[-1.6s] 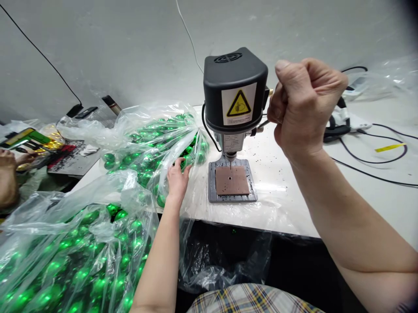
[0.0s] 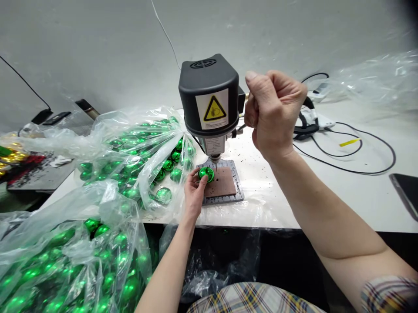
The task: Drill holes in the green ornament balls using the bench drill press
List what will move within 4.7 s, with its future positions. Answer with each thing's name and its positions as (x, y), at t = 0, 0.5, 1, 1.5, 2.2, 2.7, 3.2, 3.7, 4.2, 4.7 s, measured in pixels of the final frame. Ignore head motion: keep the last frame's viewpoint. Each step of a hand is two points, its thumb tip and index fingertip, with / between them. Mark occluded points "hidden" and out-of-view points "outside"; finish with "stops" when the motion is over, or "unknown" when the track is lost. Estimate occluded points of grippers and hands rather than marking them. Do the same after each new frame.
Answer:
drill press feed lever: (245, 126) (245, 126) (244, 127) (244, 126) (244, 133) (244, 140) (243, 120) stops
green ornament ball: (206, 175) (215, 173) (214, 172) (218, 175) (217, 175) (216, 176) (215, 203) (237, 256) hidden hidden
green ornament ball: hidden hidden hidden hidden hidden hidden hidden hidden (178, 170) (204, 183)
left hand: (205, 175)/(200, 168) (218, 178)/(210, 169) (214, 176)/(210, 167) (222, 181)/(217, 170) (221, 180)/(213, 170) (221, 180)/(213, 171) (227, 206)/(215, 196) (173, 173)/(174, 171) (187, 177)/(178, 164) (196, 177)/(199, 173)
right hand: (250, 64)/(263, 108) (250, 62)/(264, 109) (243, 69)/(265, 111) (252, 60)/(265, 109) (252, 113)/(265, 146) (247, 147)/(266, 166) (238, 67)/(256, 84) (240, 70)/(255, 90) (240, 67)/(257, 91) (240, 64)/(264, 90)

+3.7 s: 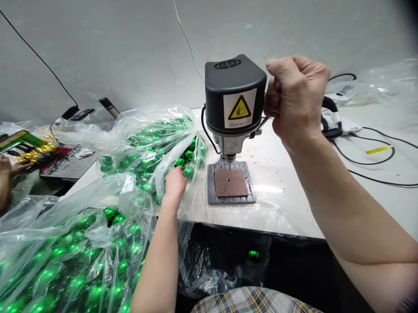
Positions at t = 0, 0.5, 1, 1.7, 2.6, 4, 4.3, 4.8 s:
green ornament ball: hidden (192, 166) (216, 181) (222, 174) (230, 175) (226, 173) (239, 229) hidden
left hand: (186, 170)/(187, 168) (200, 174)/(192, 161) (209, 175)/(211, 171) (228, 179)/(219, 167) (235, 179)/(228, 168) (231, 177)/(220, 171) (248, 238)/(238, 222) (189, 166)/(192, 161)
right hand: (265, 68)/(282, 88) (266, 65)/(284, 89) (267, 62)/(292, 89) (266, 62)/(287, 86) (269, 62)/(295, 88) (273, 70)/(288, 100) (265, 70)/(281, 86) (264, 71)/(284, 92)

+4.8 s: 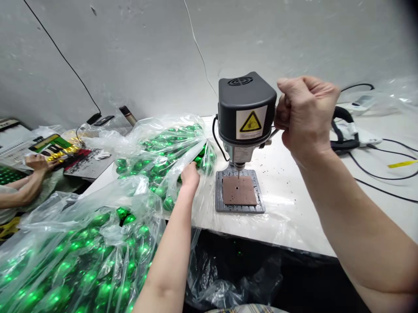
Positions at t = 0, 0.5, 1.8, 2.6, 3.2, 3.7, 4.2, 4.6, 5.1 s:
drill press feed lever: (275, 132) (275, 132) (279, 132) (276, 145) (276, 147) (276, 132) stops
green ornament ball: hidden (203, 165) (237, 183) (239, 183) (238, 184) (242, 257) hidden hidden hidden
green ornament ball: hidden hidden hidden hidden hidden hidden hidden (199, 158) (215, 174)
left hand: (198, 171)/(201, 167) (201, 163)/(200, 158) (242, 189)/(232, 178) (245, 190)/(235, 177) (245, 189)/(234, 177) (244, 269)/(244, 248) (203, 166)/(204, 163) (203, 158)/(200, 153) (210, 168)/(212, 167)
right hand: (276, 87)/(295, 107) (280, 81)/(293, 106) (279, 75)/(300, 109) (291, 137)/(300, 166) (287, 147)/(299, 172) (277, 84)/(296, 108) (281, 87)/(296, 114) (280, 85)/(296, 115) (279, 84)/(296, 114)

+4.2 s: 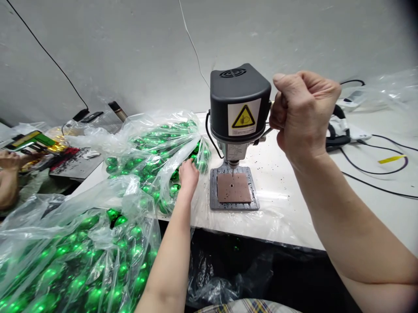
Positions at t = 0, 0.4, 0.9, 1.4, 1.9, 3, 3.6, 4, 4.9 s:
drill press feed lever: (269, 130) (270, 129) (270, 130) (271, 131) (272, 131) (271, 134) (271, 139) (269, 146) (270, 128)
green ornament ball: hidden (193, 155) (208, 172) (221, 178) (232, 180) (234, 180) (233, 180) (233, 180) (237, 244)
left hand: (197, 164)/(198, 161) (197, 156)/(194, 151) (203, 166)/(206, 165) (226, 182)/(216, 175) (238, 188)/(229, 174) (241, 188)/(233, 174) (239, 187)/(232, 172) (239, 186)/(229, 173) (240, 262)/(243, 244)
right hand: (275, 80)/(291, 108) (274, 77)/(290, 110) (273, 76)/(291, 109) (275, 73)/(294, 107) (281, 64)/(293, 107) (285, 75)/(294, 118) (283, 113)/(294, 148) (275, 155)/(294, 176) (273, 78)/(291, 101)

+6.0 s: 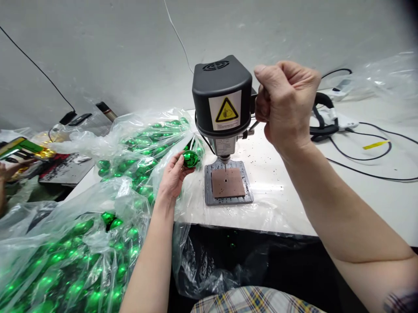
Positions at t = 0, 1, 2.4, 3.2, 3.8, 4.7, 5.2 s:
green ornament ball: (190, 159) (226, 176) (226, 175) hidden hidden hidden hidden
green ornament ball: hidden hidden hidden hidden (189, 165) (205, 178) (215, 177)
left hand: (184, 156)/(186, 152) (232, 182)/(224, 168) (232, 181)/(221, 169) (188, 184)/(191, 177) (183, 163)/(184, 158) (198, 171)/(205, 172) (218, 179)/(211, 170)
right hand: (256, 71)/(275, 99) (253, 55)/(278, 97) (261, 100)/(275, 132) (260, 77)/(273, 104) (256, 73)/(271, 106) (258, 56)/(276, 103) (255, 67)/(276, 104)

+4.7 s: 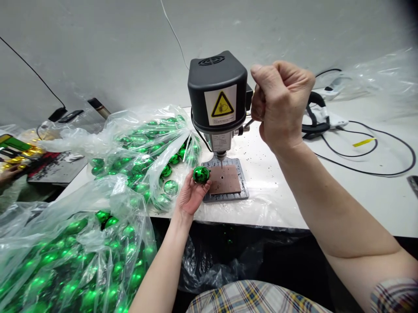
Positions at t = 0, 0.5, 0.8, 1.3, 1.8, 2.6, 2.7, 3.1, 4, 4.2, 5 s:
drill press feed lever: (251, 121) (252, 121) (253, 121) (252, 121) (251, 122) (249, 130) (250, 131) (250, 131) (250, 117) stops
green ornament ball: (201, 176) (211, 174) (215, 172) (222, 174) (221, 174) (222, 173) (222, 173) (223, 173) hidden hidden hidden
left hand: (194, 169)/(201, 169) (215, 176)/(207, 167) (221, 174)/(213, 166) (228, 177)/(220, 165) (230, 178)/(218, 167) (228, 177)/(218, 169) (229, 177)/(218, 169) (229, 177)/(218, 169) (192, 196)/(199, 185) (170, 187)/(177, 178) (188, 166)/(195, 166)
right hand: (253, 51)/(270, 99) (250, 62)/(270, 100) (249, 53)/(272, 97) (250, 66)/(274, 98) (254, 55)/(272, 101) (259, 108)/(272, 141) (260, 121)/(275, 149) (258, 115)/(272, 145) (247, 71)/(263, 82) (247, 71)/(263, 84) (244, 61)/(264, 82)

